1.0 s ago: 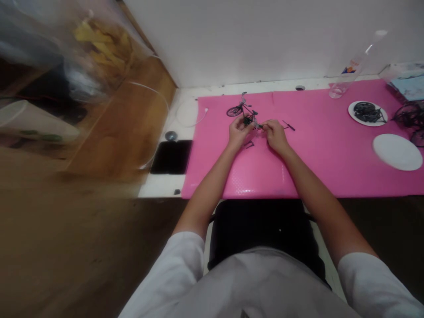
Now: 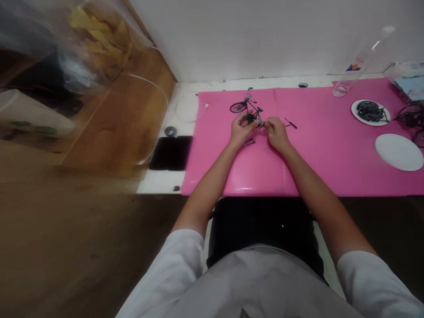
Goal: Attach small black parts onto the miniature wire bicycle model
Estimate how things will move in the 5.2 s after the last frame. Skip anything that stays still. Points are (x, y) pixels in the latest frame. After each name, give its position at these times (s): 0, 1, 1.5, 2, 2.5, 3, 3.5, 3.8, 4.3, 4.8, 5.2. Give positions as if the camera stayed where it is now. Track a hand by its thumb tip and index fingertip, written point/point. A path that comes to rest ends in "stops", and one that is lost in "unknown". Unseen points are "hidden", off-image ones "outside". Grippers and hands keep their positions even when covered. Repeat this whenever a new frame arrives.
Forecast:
right hand: (264, 120)/(262, 129) (261, 120)/(260, 119) (264, 118)/(262, 121) (265, 119)/(265, 123) (265, 119)/(264, 120) (261, 120)/(261, 119) stops

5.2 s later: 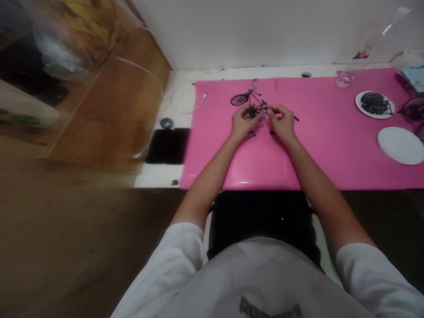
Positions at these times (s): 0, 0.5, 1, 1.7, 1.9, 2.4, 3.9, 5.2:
right hand: (265, 108)/(264, 108) (258, 112)/(263, 110) (257, 115)/(266, 107) (265, 108)/(268, 109) (266, 108)/(267, 109) (263, 112)/(264, 109) (260, 111)/(263, 114) (257, 112)/(262, 118)

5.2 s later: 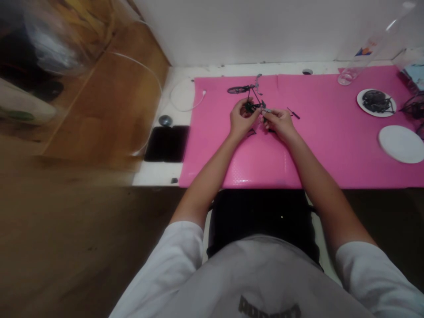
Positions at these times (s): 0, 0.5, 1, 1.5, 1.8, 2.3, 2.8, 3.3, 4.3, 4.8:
small gray bicycle rack piece: (266, 110) (267, 110) (266, 110) (261, 113) (262, 112) (262, 112) (262, 142) stops
right hand: (257, 109)/(262, 116) (259, 107)/(263, 116) (259, 109)/(264, 113) (262, 109)/(264, 111) (263, 109)/(265, 112) (265, 109)/(265, 111) (264, 109)/(266, 110) stops

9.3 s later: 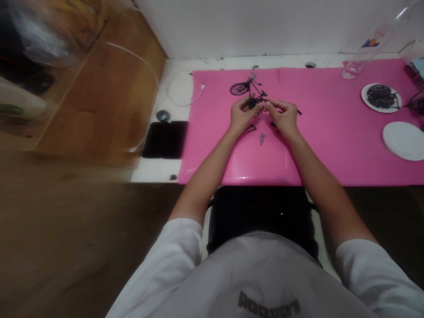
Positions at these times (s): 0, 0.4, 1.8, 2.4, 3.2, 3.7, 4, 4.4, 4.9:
miniature black bicycle model: (250, 91) (249, 91) (241, 91) (241, 93) (253, 97) stops
small gray bicycle rack piece: (262, 139) (262, 139) (262, 139) (260, 137) (266, 101) (267, 103) stops
left hand: (266, 103)/(257, 93) (264, 103)/(257, 93) (253, 93)/(247, 89) (255, 96)/(248, 92) (263, 107)/(257, 99) (263, 109)/(259, 101) (265, 110)/(260, 101) (263, 109)/(259, 101) (261, 109)/(256, 100)
right hand: (263, 100)/(263, 100) (262, 101)/(263, 101) (255, 126)/(263, 121) (256, 141)/(261, 135) (265, 102)/(265, 102) (267, 105)/(267, 104) (267, 105)/(267, 105) (268, 105)/(267, 105) (267, 109)/(263, 107)

